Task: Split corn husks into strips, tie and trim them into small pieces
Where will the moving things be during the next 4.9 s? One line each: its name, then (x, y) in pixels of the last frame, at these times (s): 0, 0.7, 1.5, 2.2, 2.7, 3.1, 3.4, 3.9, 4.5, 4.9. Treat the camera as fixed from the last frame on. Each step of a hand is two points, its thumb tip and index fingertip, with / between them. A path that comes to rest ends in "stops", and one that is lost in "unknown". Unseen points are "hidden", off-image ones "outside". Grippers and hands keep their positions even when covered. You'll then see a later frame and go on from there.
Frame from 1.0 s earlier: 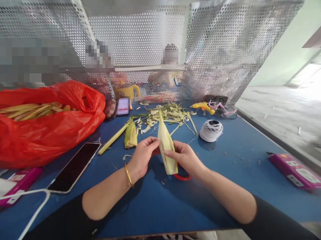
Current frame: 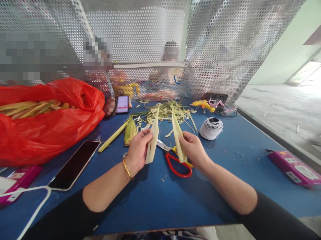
pale corn husk: (178, 138) (171, 137) stops
narrow corn husk strip: hidden hidden (179, 127) (164, 135) (153, 139) (163, 158) (157, 147) (158, 164) (151, 178) (151, 178)
narrow corn husk strip: (153, 137) (163, 142) (152, 148) (151, 142) (131, 134) (146, 136) (141, 135) (140, 138) (157, 144) (157, 148)
left hand: (155, 134)/(153, 131) (167, 145)/(163, 145) (156, 135)/(151, 136) (165, 138)/(165, 138) (143, 123)/(144, 127) (160, 135)/(160, 140) (153, 132)/(156, 136) (141, 123)/(149, 128) (160, 132)/(165, 140) (154, 128)/(151, 136)
right hand: (174, 135)/(177, 141) (162, 149)/(166, 149) (192, 126)/(195, 133) (171, 137)/(175, 143) (167, 149)/(172, 163) (164, 155)/(165, 161) (162, 155)/(163, 154) (157, 164)/(166, 172) (158, 155)/(162, 161) (160, 158)/(164, 171)

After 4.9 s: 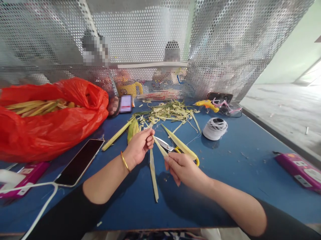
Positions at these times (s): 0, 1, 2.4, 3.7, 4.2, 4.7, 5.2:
pale corn husk: (178, 142) (169, 130) (170, 131) (162, 132) (162, 131) (181, 120) (216, 109)
narrow corn husk strip: (160, 147) (160, 170) stops
left hand: (157, 127)/(154, 135) (171, 141)/(165, 144) (175, 145)/(172, 148) (173, 151)/(173, 155) (175, 154)/(172, 158) (154, 137)/(151, 146) (130, 125)/(130, 131)
right hand: (162, 158)/(167, 171) (180, 140)/(183, 147) (175, 144)/(179, 148) (173, 145)/(176, 148) (180, 139)/(181, 143) (200, 124)/(198, 129) (230, 113)/(230, 113)

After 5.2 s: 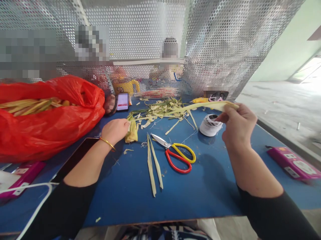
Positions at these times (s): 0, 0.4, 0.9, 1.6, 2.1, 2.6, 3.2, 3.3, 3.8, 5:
scissors with red and yellow handles: (174, 151) (174, 151) (174, 151) (174, 151) (171, 149) (173, 138) (171, 141) (172, 141) (171, 142) (173, 156)
pale corn husk: (212, 105) (220, 96) (179, 120) (178, 124) (178, 124) (178, 124) (178, 124) (178, 124) (178, 124) (165, 116)
wide corn husk strip: (138, 115) (137, 111) (141, 119) (165, 138) (156, 130) (146, 121) (150, 125) (151, 125) (150, 123) (156, 173)
left hand: (127, 123)/(128, 129) (122, 123)/(121, 130) (153, 131)/(150, 132) (168, 141)/(166, 144) (158, 135)/(157, 138) (149, 125)/(149, 128) (154, 129)/(153, 133) (154, 129)/(153, 133) (153, 130)/(156, 131) (167, 142)/(166, 136)
right hand: (225, 109)/(225, 109) (242, 106)/(245, 109) (194, 125)/(191, 119) (173, 138)/(177, 145) (183, 158)/(174, 145) (171, 146)/(167, 135) (164, 145)/(164, 142) (164, 146)/(164, 143) (170, 147)/(171, 140) (175, 131)/(175, 134)

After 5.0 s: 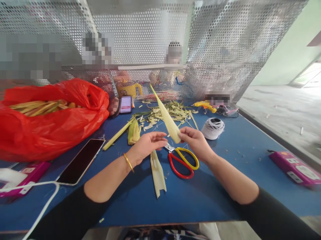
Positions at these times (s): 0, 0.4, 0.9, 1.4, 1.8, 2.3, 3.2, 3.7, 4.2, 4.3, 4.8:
pale corn husk: (168, 119) (162, 128) (166, 128) (166, 129) (167, 130) (167, 131) (168, 133) (168, 134) (169, 136) (168, 135) (152, 130)
left hand: (169, 144)/(169, 139) (172, 143)/(168, 142) (173, 148)/(169, 144) (172, 147)/(167, 144) (172, 147)/(167, 145) (175, 149)/(168, 146) (177, 151)/(171, 148) (176, 152)/(171, 149) (176, 146)/(168, 149) (174, 146)/(166, 149) (157, 133)/(148, 136)
right hand: (177, 134)/(177, 137) (169, 143)/(171, 145) (169, 144)/(172, 146) (168, 147)/(170, 146) (166, 150)/(171, 148) (168, 151)/(168, 149) (169, 150)/(167, 150) (172, 145)/(171, 150) (171, 145)/(170, 150) (176, 142)/(178, 149) (265, 109)/(248, 135)

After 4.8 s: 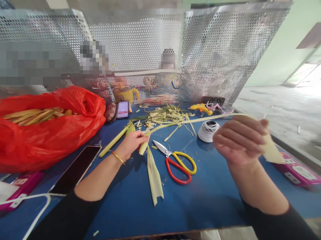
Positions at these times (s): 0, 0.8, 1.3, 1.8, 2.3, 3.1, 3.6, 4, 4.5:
pale corn husk: (148, 135) (171, 141) (181, 138) (178, 143) (169, 140) (170, 155) (167, 159) (161, 148) (168, 162)
thin corn husk offcut: (236, 116) (228, 115) (226, 115) (225, 130) stops
left hand: (153, 138)/(145, 141) (166, 153)/(162, 157) (162, 145)/(162, 144) (164, 148)/(164, 147) (175, 154)/(172, 151) (161, 143)/(158, 147) (164, 147)/(164, 154) stops
right hand: (255, 113)/(241, 137) (169, 142)/(168, 143) (228, 118)/(224, 118) (179, 142)/(179, 144) (171, 147)/(167, 144) (170, 150)/(170, 154) (166, 153)/(169, 160) (170, 145)/(173, 152) (163, 157)/(167, 156)

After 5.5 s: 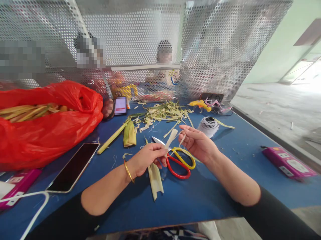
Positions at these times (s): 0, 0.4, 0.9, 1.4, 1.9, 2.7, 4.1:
pale corn husk: (170, 141) (168, 142) (157, 143) (165, 148) (160, 144) (160, 123) (171, 139)
wide corn husk strip: (155, 179) (155, 179) (155, 179) (155, 179) (155, 179) (155, 179) (171, 139)
left hand: (172, 151)/(165, 158) (169, 152)/(163, 158) (162, 145)/(156, 150) (167, 144)/(163, 150) (160, 135)/(160, 140) (154, 134)/(153, 139) (162, 144)/(167, 145)
right hand: (182, 131)/(181, 127) (204, 116)/(207, 112) (250, 102)/(256, 102) (184, 126)/(182, 124) (166, 147)/(170, 158) (201, 113)/(199, 122) (173, 140)/(174, 147)

